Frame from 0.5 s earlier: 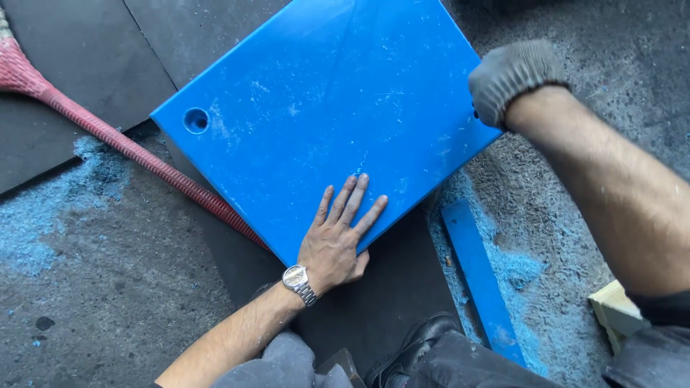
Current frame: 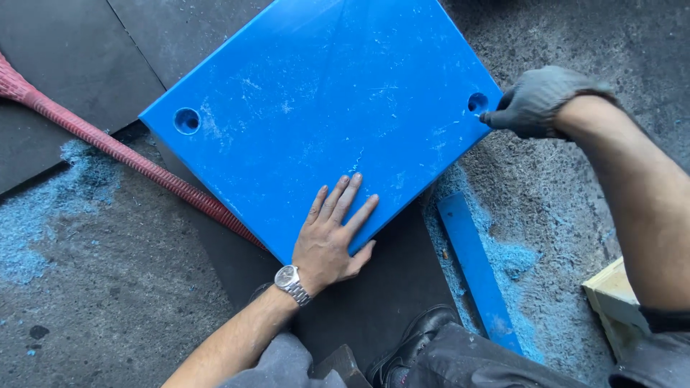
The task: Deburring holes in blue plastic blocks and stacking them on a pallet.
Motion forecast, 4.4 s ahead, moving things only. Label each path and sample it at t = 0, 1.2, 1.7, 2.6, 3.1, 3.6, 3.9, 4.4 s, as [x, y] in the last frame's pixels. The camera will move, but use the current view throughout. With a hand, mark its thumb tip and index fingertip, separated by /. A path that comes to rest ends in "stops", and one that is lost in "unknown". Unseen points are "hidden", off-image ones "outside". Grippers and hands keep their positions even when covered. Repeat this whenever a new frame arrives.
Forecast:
blue plastic block with four corner holes: [321, 112] [346, 152] [345, 157] [348, 158] [342, 149] [351, 143] stops
small dark deburring tool: [487, 116] [426, 24] [399, 4] [361, 34] [336, 54] [203, 110] [203, 107] hidden
left hand: [366, 245]/[375, 196] [212, 100]/[184, 92] [217, 102]/[188, 92] [228, 102]/[194, 97] [223, 119]/[151, 101] [240, 158]/[207, 160] [236, 159]/[209, 159] [245, 159]/[207, 158]
right hand: [492, 123]/[516, 117] [426, 30]/[450, 22] [400, 8]/outside [402, 13]/outside [340, 59]/[366, 40] [207, 111]/[215, 92] [201, 111]/[226, 89] [206, 131]/[223, 121]

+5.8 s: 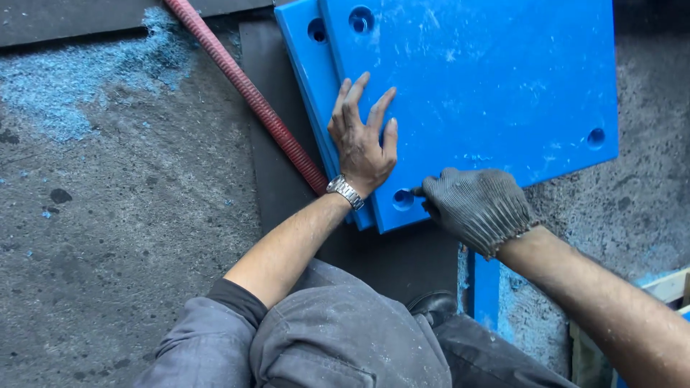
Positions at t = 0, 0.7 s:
right hand: [429, 207]/[435, 197] [399, 208]/[409, 210]

